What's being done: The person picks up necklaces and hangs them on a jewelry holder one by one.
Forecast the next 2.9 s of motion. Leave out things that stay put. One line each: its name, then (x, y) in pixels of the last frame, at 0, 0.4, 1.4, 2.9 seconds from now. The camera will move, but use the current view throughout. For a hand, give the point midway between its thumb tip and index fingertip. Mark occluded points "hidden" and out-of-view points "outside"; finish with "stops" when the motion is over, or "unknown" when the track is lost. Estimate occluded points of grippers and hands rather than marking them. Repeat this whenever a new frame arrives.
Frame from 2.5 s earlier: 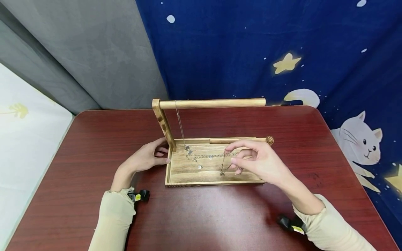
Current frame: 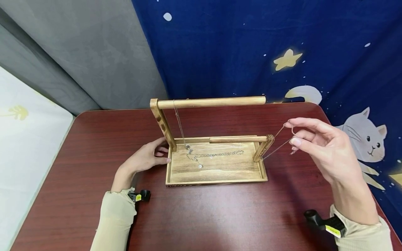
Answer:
thin chain necklace with dark pendant: (280, 141) (283, 137) (274, 119) (249, 113)
right hand: (289, 132) (292, 125) (283, 106) (257, 98)

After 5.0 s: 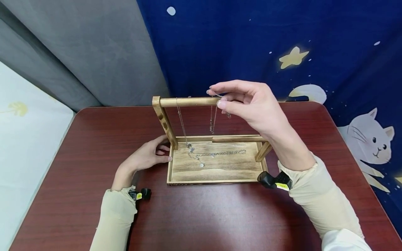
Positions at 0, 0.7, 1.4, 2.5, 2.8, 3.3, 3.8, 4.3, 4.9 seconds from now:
thin chain necklace with dark pendant: (214, 114) (198, 117) (193, 122) stops
right hand: (212, 97) (194, 104) (187, 112) (195, 121) (200, 121) (211, 122) (219, 127) (228, 134) (232, 145)

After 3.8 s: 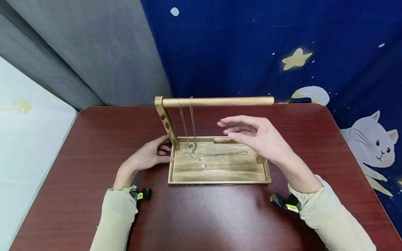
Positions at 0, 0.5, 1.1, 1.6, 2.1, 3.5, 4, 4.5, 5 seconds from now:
right hand: (221, 128) (230, 135) (234, 146) (233, 156) (232, 158) (225, 156) (223, 155) stops

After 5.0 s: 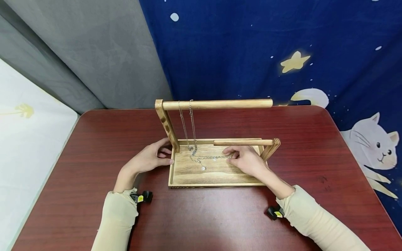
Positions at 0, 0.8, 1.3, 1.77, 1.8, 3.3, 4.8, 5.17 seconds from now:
silver link necklace with charms: (216, 157) (215, 157) (215, 158) (214, 159) (214, 159) (215, 160) (219, 164) (223, 167)

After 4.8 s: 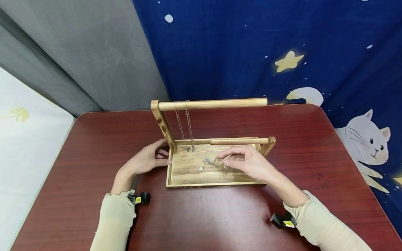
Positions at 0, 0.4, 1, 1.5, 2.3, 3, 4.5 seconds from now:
silver link necklace with charms: (216, 163) (220, 166) (224, 166) (234, 161) (252, 156) (271, 151) (289, 135)
right hand: (217, 161) (219, 163) (224, 162) (234, 159) (254, 153) (272, 148) (298, 125)

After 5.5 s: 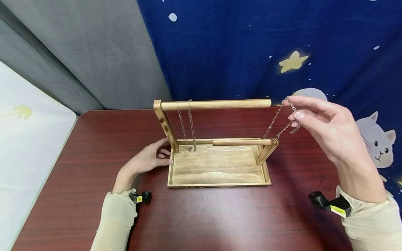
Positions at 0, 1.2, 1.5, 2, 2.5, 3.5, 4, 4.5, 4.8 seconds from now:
silver link necklace with charms: (281, 121) (260, 115) (252, 117) (240, 117) (232, 118) (220, 122) (209, 124) (207, 125) (204, 126)
right hand: (291, 108) (269, 101) (259, 104) (246, 104) (237, 104) (215, 107) (206, 112) (202, 115) (202, 119)

